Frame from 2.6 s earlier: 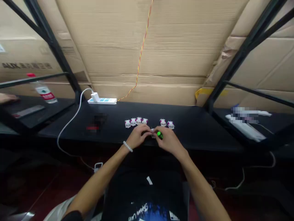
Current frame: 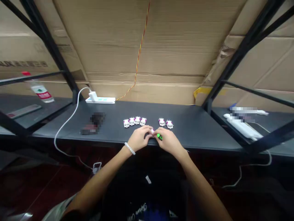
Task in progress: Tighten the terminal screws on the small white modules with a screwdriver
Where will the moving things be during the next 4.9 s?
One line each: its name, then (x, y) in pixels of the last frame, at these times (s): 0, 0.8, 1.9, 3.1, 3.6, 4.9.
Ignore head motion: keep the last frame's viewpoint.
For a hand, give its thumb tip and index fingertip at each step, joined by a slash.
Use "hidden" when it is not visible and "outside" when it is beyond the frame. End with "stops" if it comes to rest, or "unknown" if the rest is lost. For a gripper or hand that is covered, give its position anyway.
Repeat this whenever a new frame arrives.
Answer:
green and black screwdriver: (160, 137) (185, 123) (164, 123) stops
small white and purple module: (152, 133) (157, 137) stops
left hand: (151, 135)/(153, 136) (154, 139)/(156, 141) stops
right hand: (156, 136)/(153, 137) (187, 121)/(190, 109) (165, 122)/(166, 105) (160, 120)/(159, 108) (163, 120)/(160, 107) (160, 120)/(158, 107)

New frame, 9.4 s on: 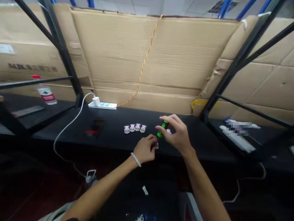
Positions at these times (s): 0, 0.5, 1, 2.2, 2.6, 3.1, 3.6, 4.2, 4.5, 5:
green and black screwdriver: (162, 130) (177, 130) (199, 132) (203, 133) (199, 133) (194, 134) (188, 134) (171, 131) (169, 131) (167, 132)
left hand: (153, 148)/(156, 148) (154, 149)/(156, 147) (152, 147)/(155, 144) (156, 128)/(158, 129) (151, 134)/(153, 136) (153, 141)/(154, 144) (154, 143)/(155, 146) (155, 146)/(156, 147) stops
right hand: (158, 127)/(159, 118) (177, 128)/(182, 117) (204, 127)/(213, 118) (206, 128)/(214, 120) (202, 129)/(209, 120) (195, 130)/(201, 121) (188, 130)/(192, 119) (171, 129)/(177, 117) (169, 130)/(174, 117) (163, 131)/(171, 117)

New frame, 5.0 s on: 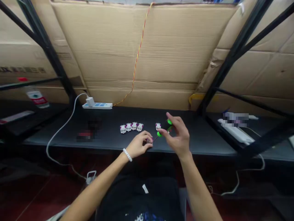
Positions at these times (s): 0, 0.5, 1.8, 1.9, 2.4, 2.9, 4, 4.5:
green and black screwdriver: (162, 130) (157, 127) (156, 126) (156, 127) (156, 125) (157, 127) stops
right hand: (159, 129)/(165, 113) (156, 123)/(155, 113) (155, 123)/(152, 111) (153, 124)/(152, 111) (157, 121)/(154, 106) (154, 121)/(154, 111) (154, 124)/(153, 114) (155, 124)/(155, 111)

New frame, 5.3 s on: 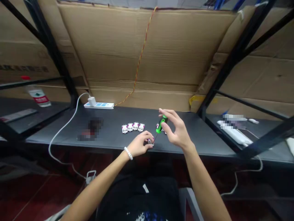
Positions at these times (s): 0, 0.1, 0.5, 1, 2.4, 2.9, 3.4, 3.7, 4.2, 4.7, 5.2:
green and black screwdriver: (160, 127) (160, 127) (159, 128) (161, 129) (206, 131) (210, 131) (199, 132) (198, 132) stops
small white and purple module: (151, 142) (151, 142) (151, 142) (151, 142) hidden (144, 124) stops
small white and purple module: (158, 126) (158, 126) (158, 126) (158, 126) (158, 126) (154, 134) (151, 137) stops
left hand: (152, 146)/(153, 145) (151, 146)/(153, 145) (152, 146)/(153, 145) (152, 146)/(153, 145) (150, 130)/(155, 124) (155, 136)/(156, 132) (161, 132)/(160, 130) (161, 130)/(165, 129) (157, 129)/(161, 131) stops
right hand: (161, 123)/(158, 111) (162, 124)/(157, 112) (161, 125)/(157, 111) (156, 125)/(159, 119) (212, 119)/(214, 123) (216, 119)/(218, 124) (201, 120)/(204, 124) (199, 121)/(201, 124) (197, 121)/(199, 124) (194, 122)/(197, 124) (194, 122)/(198, 124)

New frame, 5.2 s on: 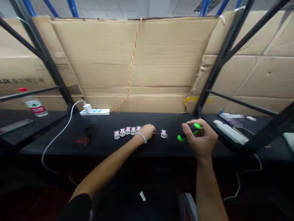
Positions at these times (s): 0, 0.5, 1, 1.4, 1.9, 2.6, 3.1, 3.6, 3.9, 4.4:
green and black screwdriver: (185, 135) (185, 128) (161, 137) (161, 142) (161, 149) (156, 141) (166, 136) (165, 137) (166, 134) (164, 132)
small white and purple module: (145, 141) (145, 141) (145, 141) (145, 141) (145, 141) (145, 141) (145, 139) (145, 139) (145, 139) (150, 145)
left hand: (153, 133)/(154, 135) (152, 129)/(154, 131) (148, 133)/(151, 136) (144, 137)/(146, 139) (142, 141)/(144, 144) (141, 137)/(143, 139) (143, 139)/(144, 141) (143, 140)/(144, 142) (143, 140)/(144, 143) (148, 146)/(150, 148)
right hand: (182, 124)/(186, 126) (176, 123)/(178, 127) (152, 134)/(151, 135) (150, 139)/(149, 141) (149, 146)/(147, 148) (147, 140)/(147, 141) (154, 134)/(155, 133) (154, 135)/(154, 135) (160, 135)/(157, 129) (165, 127)/(168, 122)

